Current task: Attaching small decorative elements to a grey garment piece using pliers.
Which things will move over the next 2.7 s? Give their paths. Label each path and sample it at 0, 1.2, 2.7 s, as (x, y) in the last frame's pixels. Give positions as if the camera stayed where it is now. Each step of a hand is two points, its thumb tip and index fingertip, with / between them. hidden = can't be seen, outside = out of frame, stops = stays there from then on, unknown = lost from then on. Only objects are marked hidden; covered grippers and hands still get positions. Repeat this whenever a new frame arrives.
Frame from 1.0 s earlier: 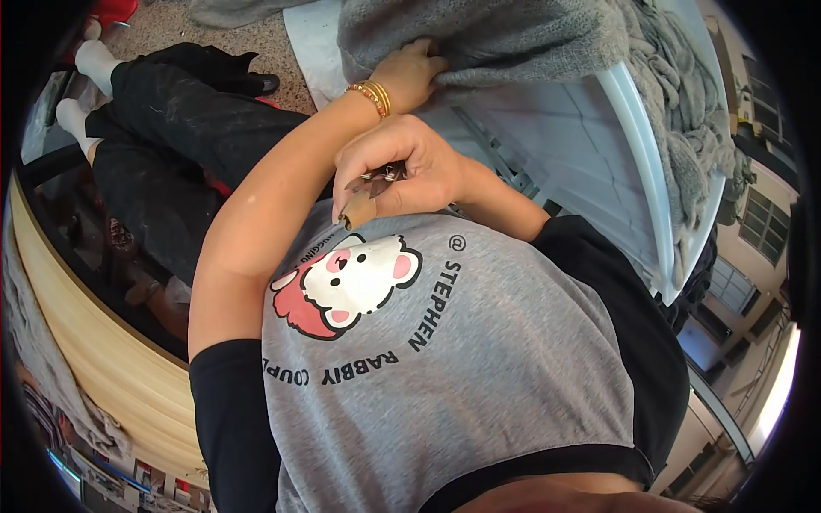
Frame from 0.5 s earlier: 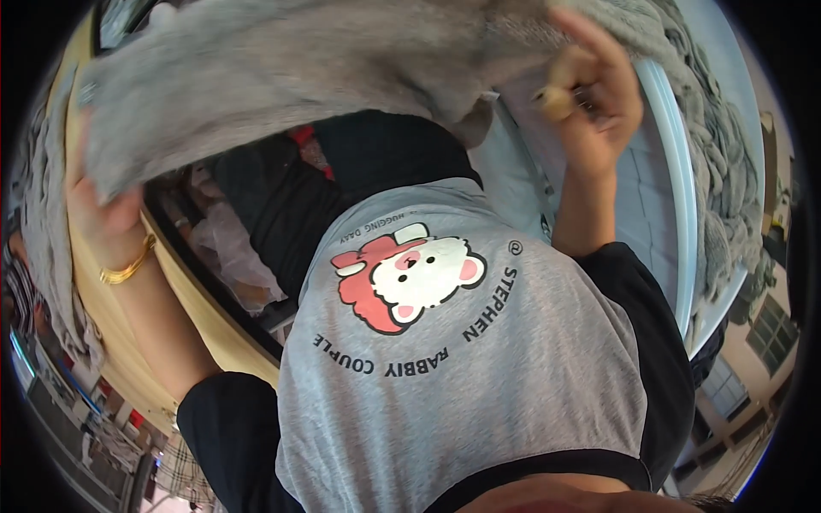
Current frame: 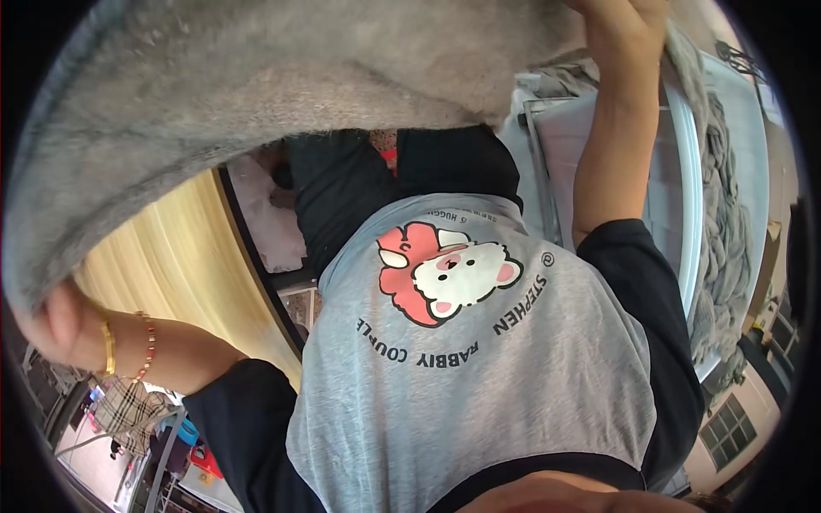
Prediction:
grey fuzzy knit garment with sparkly buttons: (282, 77) (353, 112) (349, 124)
right hand: outside outside (340, 89)/(329, 76)

